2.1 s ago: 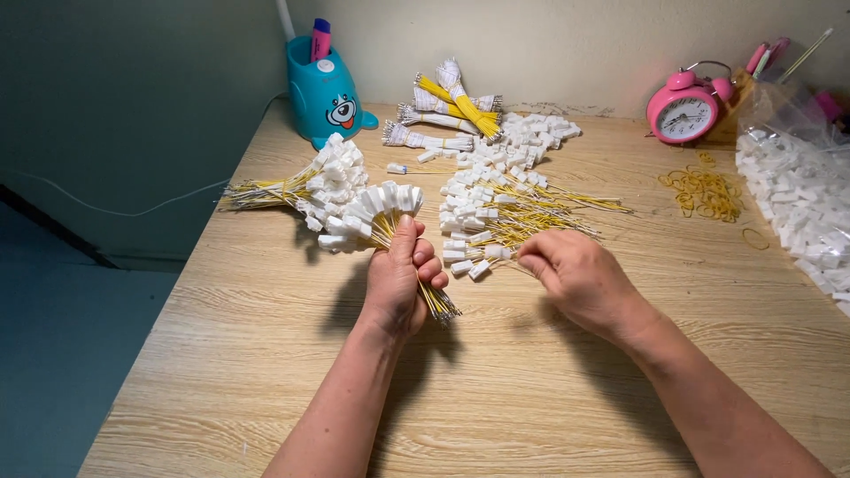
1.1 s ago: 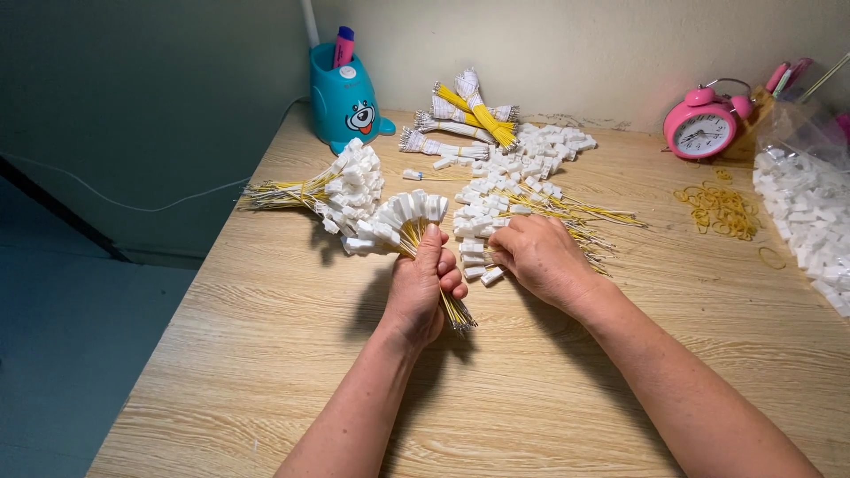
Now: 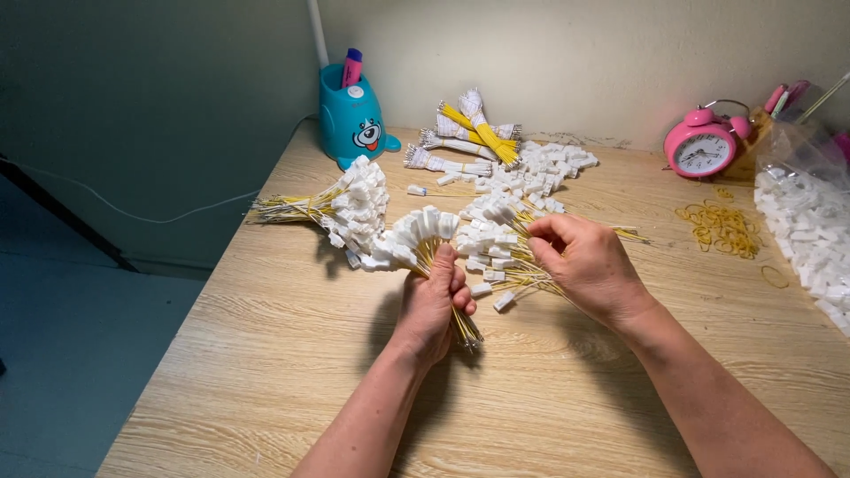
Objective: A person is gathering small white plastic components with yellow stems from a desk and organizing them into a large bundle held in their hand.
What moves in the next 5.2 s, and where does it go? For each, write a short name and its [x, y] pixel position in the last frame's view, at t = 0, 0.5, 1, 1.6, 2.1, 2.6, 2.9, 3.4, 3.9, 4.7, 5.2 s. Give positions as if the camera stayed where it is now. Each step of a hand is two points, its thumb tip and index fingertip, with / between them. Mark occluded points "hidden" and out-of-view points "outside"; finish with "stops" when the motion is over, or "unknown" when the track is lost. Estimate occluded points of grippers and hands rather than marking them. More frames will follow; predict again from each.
large bundle of yellow wires with white connectors: [425, 252] [436, 255] [438, 258] [416, 262] [407, 257] [403, 255] [409, 256] [408, 256] [407, 258] [440, 261] [449, 260]
small bunch of wires with white connectors: [518, 228] [537, 202] [475, 269] [457, 287] hidden hidden hidden hidden hidden hidden hidden
small bunch of wires with white connectors: hidden hidden hidden hidden hidden [525, 268] [538, 282] [544, 257] [515, 270] [491, 249] [479, 252]
left hand: [449, 241]/[461, 257] [457, 245]/[471, 259] [466, 257]/[482, 261] [434, 247]/[452, 268] [426, 240]/[441, 258] [423, 238]/[437, 258] [428, 241]/[443, 260] [427, 242]/[442, 260] [427, 242]/[441, 260] [458, 243]/[482, 275] [469, 249]/[490, 272]
right hand: [531, 242]/[526, 240] [536, 221]/[532, 207] [469, 268]/[466, 259] [457, 301]/[465, 247] [546, 281]/[538, 274] [526, 281]/[539, 288] [545, 288]/[547, 286] [548, 260]/[544, 253] [515, 277]/[519, 275] [456, 269]/[452, 270] [466, 256]/[477, 260]

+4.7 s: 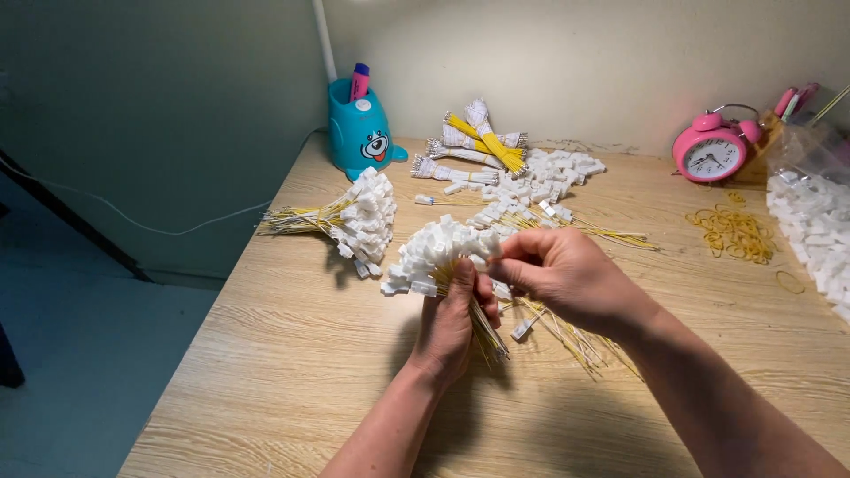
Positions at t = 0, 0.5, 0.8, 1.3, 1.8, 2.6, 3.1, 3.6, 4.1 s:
large bundle of yellow wires with white connectors: [446, 270] [456, 269] [466, 271] [445, 266] [437, 264] [441, 265] [441, 266] [455, 271] [455, 269]
small bunch of wires with white connectors: hidden hidden hidden hidden [543, 289] [545, 262] [529, 257] [490, 278] [482, 262]
left hand: [464, 252]/[489, 283] [475, 257]/[497, 280] [512, 278]/[509, 294] [481, 258]/[480, 287] [467, 253]/[464, 290] [469, 254]/[473, 289] [472, 256]/[476, 292] [490, 260]/[499, 284] [485, 265]/[501, 270]
right hand: [462, 277]/[458, 279] [473, 264]/[483, 268] [480, 272]/[491, 275] [523, 258]/[515, 264] [543, 290]/[549, 287] [546, 267]/[550, 265] [534, 262]/[539, 261] [476, 286]/[473, 282] [472, 271]/[476, 265]

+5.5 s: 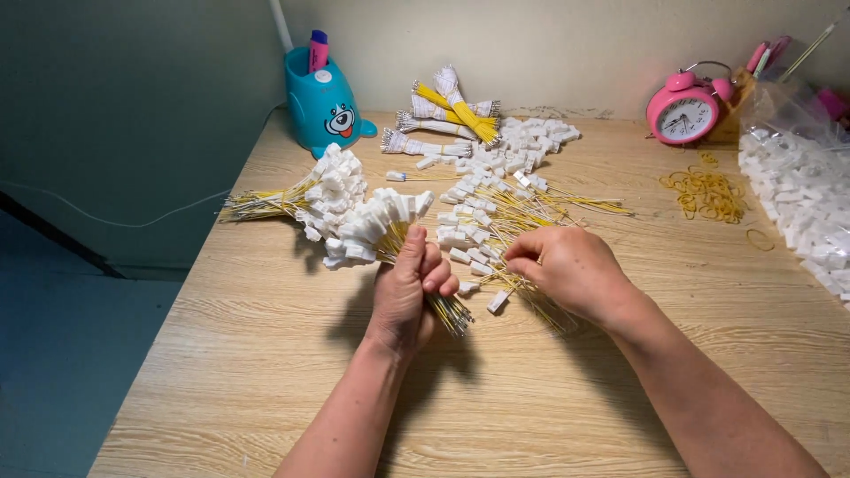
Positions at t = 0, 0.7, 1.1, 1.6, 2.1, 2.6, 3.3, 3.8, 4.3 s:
large bundle of yellow wires with white connectors: [392, 239] [372, 238] [382, 239] [383, 240] [398, 240] [405, 244] [424, 253] [429, 266] [390, 238]
small bunch of wires with white connectors: hidden [489, 274] [529, 250] [499, 264] [516, 227] [445, 250] hidden hidden hidden
left hand: [421, 224]/[417, 263] [402, 218]/[399, 257] [412, 221]/[409, 260] [415, 220]/[411, 260] [429, 223]/[427, 263] [432, 242]/[458, 253] [447, 243]/[476, 259] [464, 243]/[470, 261] [416, 224]/[422, 245]
right hand: [514, 265]/[508, 264] [487, 275]/[497, 272] [536, 247]/[540, 247] [492, 265]/[520, 254] [523, 239]/[531, 240] [434, 266]/[443, 268] [452, 285]/[453, 284] [404, 241]/[388, 223] [501, 276]/[515, 277]

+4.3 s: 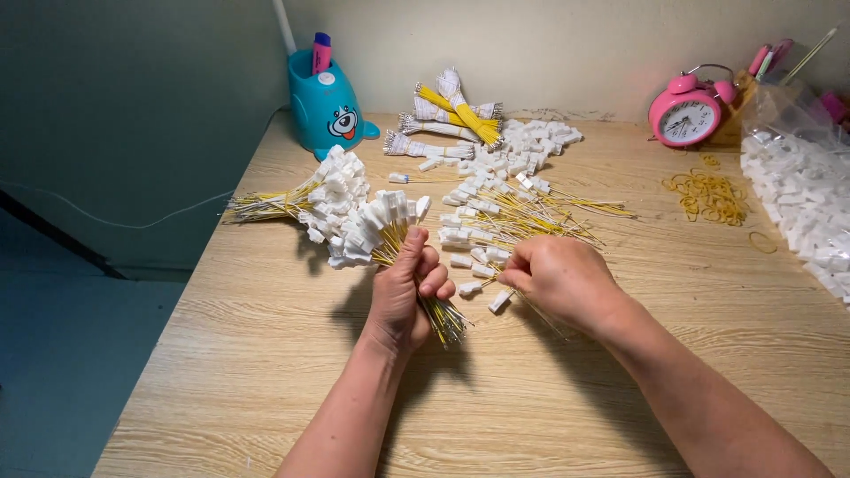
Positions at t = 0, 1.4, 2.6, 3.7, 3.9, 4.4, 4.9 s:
large bundle of yellow wires with white connectors: [390, 240] [404, 246] [421, 252] [368, 232] [380, 235] [389, 238] [393, 239]
small bunch of wires with white connectors: [502, 272] [517, 260] [456, 243] hidden hidden hidden hidden
left hand: [417, 226]/[422, 248] [432, 234]/[430, 262] [447, 241]/[473, 238] [388, 220]/[409, 221] [411, 227]/[425, 227] [422, 228]/[432, 231] [425, 231]/[435, 233]
right hand: [501, 278]/[515, 279] [527, 267]/[528, 269] [452, 253]/[452, 253] [517, 253]/[518, 257] [519, 267]/[526, 265] [487, 260]/[503, 264] [534, 259]/[538, 262]

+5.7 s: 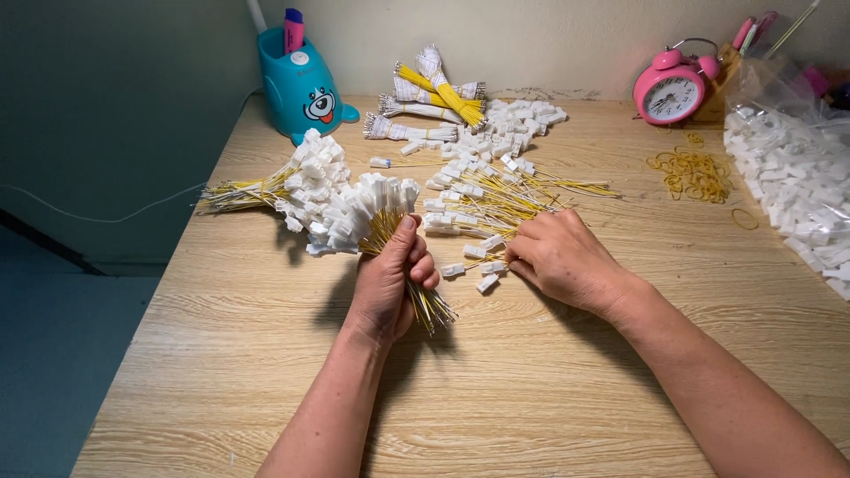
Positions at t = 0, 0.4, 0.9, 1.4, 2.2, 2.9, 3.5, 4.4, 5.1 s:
large bundle of yellow wires with white connectors: [379, 227] [381, 226] [381, 227] [384, 226] [414, 232] [429, 238] [374, 227] [389, 229] [417, 235]
small bunch of wires with white connectors: [502, 266] [495, 244] [481, 244] [492, 225] [458, 225] hidden hidden hidden hidden
small bunch of wires with white connectors: hidden hidden hidden hidden hidden hidden [471, 258] [479, 224] [454, 228]
left hand: [412, 218]/[422, 221] [413, 218]/[423, 222] [414, 218]/[424, 223] [417, 218]/[424, 224] [451, 228]/[460, 241] [481, 242]/[473, 278] [411, 218]/[418, 222] [425, 220]/[428, 240] [443, 220]/[472, 253]
right hand: [503, 265]/[523, 261] [502, 248]/[514, 250] [490, 254]/[499, 252] [501, 236]/[501, 238] [460, 223]/[450, 223] [444, 246]/[438, 262] [480, 259]/[488, 255] [494, 219]/[494, 224] [448, 226]/[450, 232]

